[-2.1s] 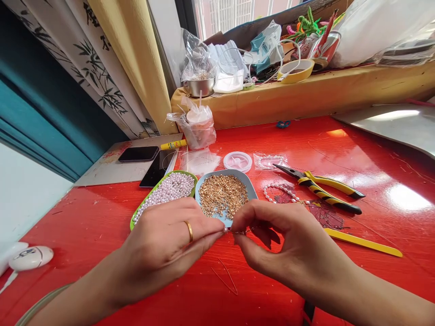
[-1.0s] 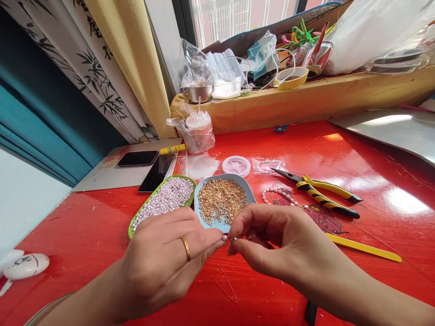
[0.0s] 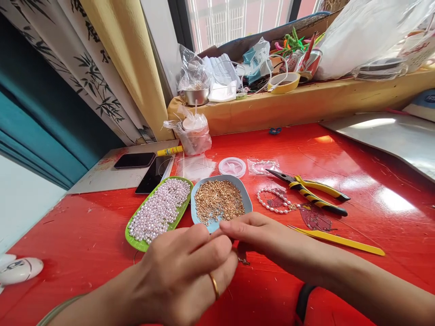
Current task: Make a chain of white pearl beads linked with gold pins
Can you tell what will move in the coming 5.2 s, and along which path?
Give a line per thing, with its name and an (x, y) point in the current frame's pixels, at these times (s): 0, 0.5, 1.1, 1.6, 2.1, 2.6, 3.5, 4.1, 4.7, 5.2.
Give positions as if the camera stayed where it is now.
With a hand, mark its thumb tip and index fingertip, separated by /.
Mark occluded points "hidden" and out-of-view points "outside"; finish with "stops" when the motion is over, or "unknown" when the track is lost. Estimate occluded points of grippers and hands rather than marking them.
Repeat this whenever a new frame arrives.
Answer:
pearl and gold bead strand: (242, 259) (254, 297) (255, 264) (256, 272) (263, 279) (272, 290) (286, 320) (285, 320) stops
small gold bead: hidden hidden hidden hidden hidden (218, 197) (225, 221) (224, 220) (224, 220) hidden
left hand: (229, 254)/(237, 257) (241, 283)/(246, 280) (210, 210)/(219, 209) (216, 213)/(218, 215) (218, 211)/(218, 217) (213, 195)/(211, 196) (221, 219)/(215, 216) (223, 216)/(216, 214) (222, 216)/(215, 213) (220, 216)/(215, 208)
right hand: (216, 224)/(221, 254) (232, 195)/(232, 210) (255, 164)/(255, 163) (241, 179)/(248, 184) (239, 181)/(245, 190) (233, 200)/(226, 194) (231, 227)/(232, 236) (231, 227)/(235, 237) (231, 224)/(234, 235) (224, 221)/(224, 230)

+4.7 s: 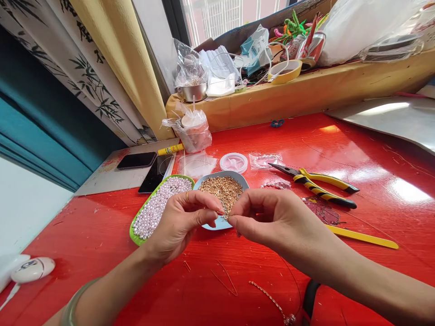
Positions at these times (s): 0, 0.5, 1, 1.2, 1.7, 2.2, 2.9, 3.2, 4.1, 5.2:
pearl and gold bead strand: (287, 320) (287, 321) (273, 309) (269, 309) (265, 308) (271, 310) (282, 312) (283, 311) (285, 311) (278, 305)
white pearl bead: hidden hidden hidden hidden hidden hidden (215, 220) (218, 222) (219, 229) (219, 228)
left hand: (222, 213)/(215, 210) (221, 213)/(215, 204) (200, 194)/(200, 187) (179, 192)/(181, 193) (182, 201)/(184, 203) (185, 195)/(187, 196) (216, 221)/(214, 216) (219, 222)/(217, 219) (221, 231)/(223, 225) (225, 234)/(224, 228)
right hand: (232, 220)/(235, 232) (224, 218)/(225, 226) (225, 211)/(228, 207) (227, 209)/(227, 211) (233, 207)/(234, 208) (230, 210)/(228, 214) (230, 239)/(221, 246) (235, 242)/(226, 251) (230, 240)/(223, 249) (230, 232)/(219, 243)

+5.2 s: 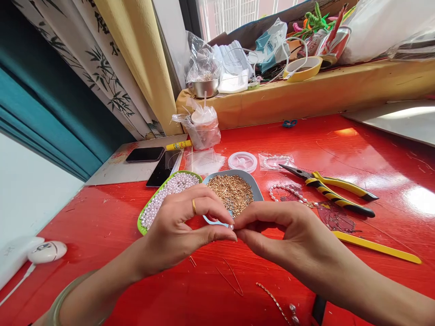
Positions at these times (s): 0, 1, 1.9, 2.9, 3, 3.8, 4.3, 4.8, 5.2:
pearl and gold bead strand: (293, 312) (297, 316) (304, 323) (287, 303) (289, 303) (302, 320) outside outside (295, 324)
left hand: (237, 234)/(236, 228) (228, 223)/(239, 224) (227, 220)/(244, 222) (226, 210)/(229, 217) (227, 210)/(228, 216) (229, 208)/(223, 199) (233, 211)/(227, 212) (230, 214)/(232, 212) (227, 217)/(239, 217)
right hand: (241, 232)/(229, 243) (232, 233)/(219, 236) (233, 225)/(218, 212) (236, 217)/(231, 226) (236, 218)/(231, 225) (239, 226)/(244, 244) (247, 224)/(248, 241) (244, 223)/(240, 239) (237, 220)/(233, 232)

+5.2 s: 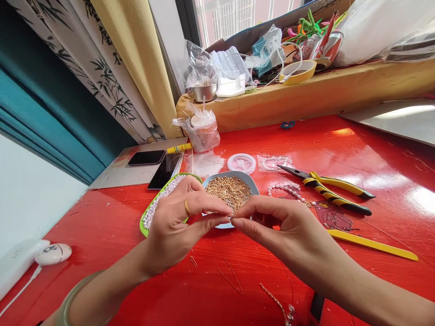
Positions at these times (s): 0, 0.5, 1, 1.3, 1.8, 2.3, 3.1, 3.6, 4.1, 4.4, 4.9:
pearl and gold bead strand: (290, 315) (281, 309) (268, 301) (269, 302) (278, 309) (281, 309) (281, 308) (280, 308) (281, 308) (275, 297) (273, 297)
white pearl bead: hidden hidden hidden hidden (211, 209) (221, 217) (228, 225) (227, 222) hidden hidden hidden
left hand: (225, 216)/(235, 215) (223, 209)/(225, 186) (188, 198)/(189, 198) (190, 198)/(191, 200) (213, 213)/(210, 209) (221, 218)/(219, 214) (226, 225)/(232, 220) (226, 221)/(227, 220) (224, 208)/(230, 206) (218, 210)/(220, 212) (212, 205)/(214, 210)
right hand: (235, 219)/(231, 230) (231, 217)/(230, 227) (233, 212)/(232, 219) (233, 214)/(234, 223) (228, 225)/(231, 237) (229, 232)/(236, 247) (228, 232)/(233, 249) (227, 221)/(222, 227) (232, 216)/(228, 225) (238, 205)/(236, 216) (236, 206)/(234, 216)

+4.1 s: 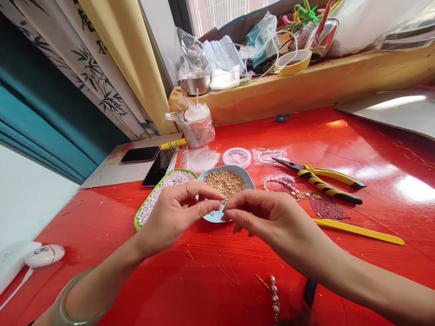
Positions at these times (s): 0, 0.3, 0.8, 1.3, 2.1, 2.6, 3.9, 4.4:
pearl and gold bead strand: (275, 297) (269, 287) (267, 287) (260, 286) (262, 287) (265, 287) (272, 301) (273, 300)
left hand: (219, 201)/(224, 200) (214, 204)/(216, 206) (207, 200)/(210, 204) (177, 202)/(178, 205) (216, 202)/(217, 209) (218, 203)/(217, 209) (220, 202)/(216, 202) (224, 208)/(218, 206)
right hand: (227, 210)/(223, 219) (232, 199)/(230, 209) (231, 200)/(229, 209) (229, 199)/(227, 208) (229, 201)/(227, 210) (229, 201)/(228, 212) (229, 220)/(228, 233) (231, 219)/(231, 231)

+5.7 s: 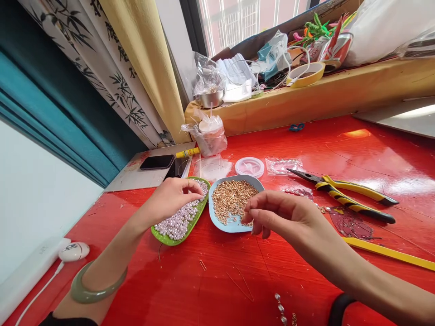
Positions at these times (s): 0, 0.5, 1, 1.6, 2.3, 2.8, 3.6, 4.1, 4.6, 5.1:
pearl and gold bead strand: (281, 310) (278, 307) (279, 305) (291, 313) (299, 317) (299, 317) (297, 314) (292, 311) (289, 311) (279, 280)
white pearl bead: hidden hidden hidden (232, 218) (239, 234) (239, 234) (237, 231) (241, 229) hidden hidden
left hand: (200, 194)/(202, 198) (193, 203)/(194, 204) (196, 197)/(197, 201) (233, 218)/(229, 214) (239, 235)/(242, 229) (239, 234)/(241, 232) (242, 233)/(236, 231) (237, 224)/(240, 220) (236, 223)/(237, 226) (225, 213)/(233, 220)
right hand: (249, 213)/(246, 220) (246, 206)/(246, 217) (247, 206)/(245, 216) (240, 230)/(242, 249) (241, 239)/(245, 258) (242, 239)/(246, 261) (241, 237)/(238, 257) (239, 233)/(239, 241) (238, 229)/(233, 229) (253, 205)/(250, 210)

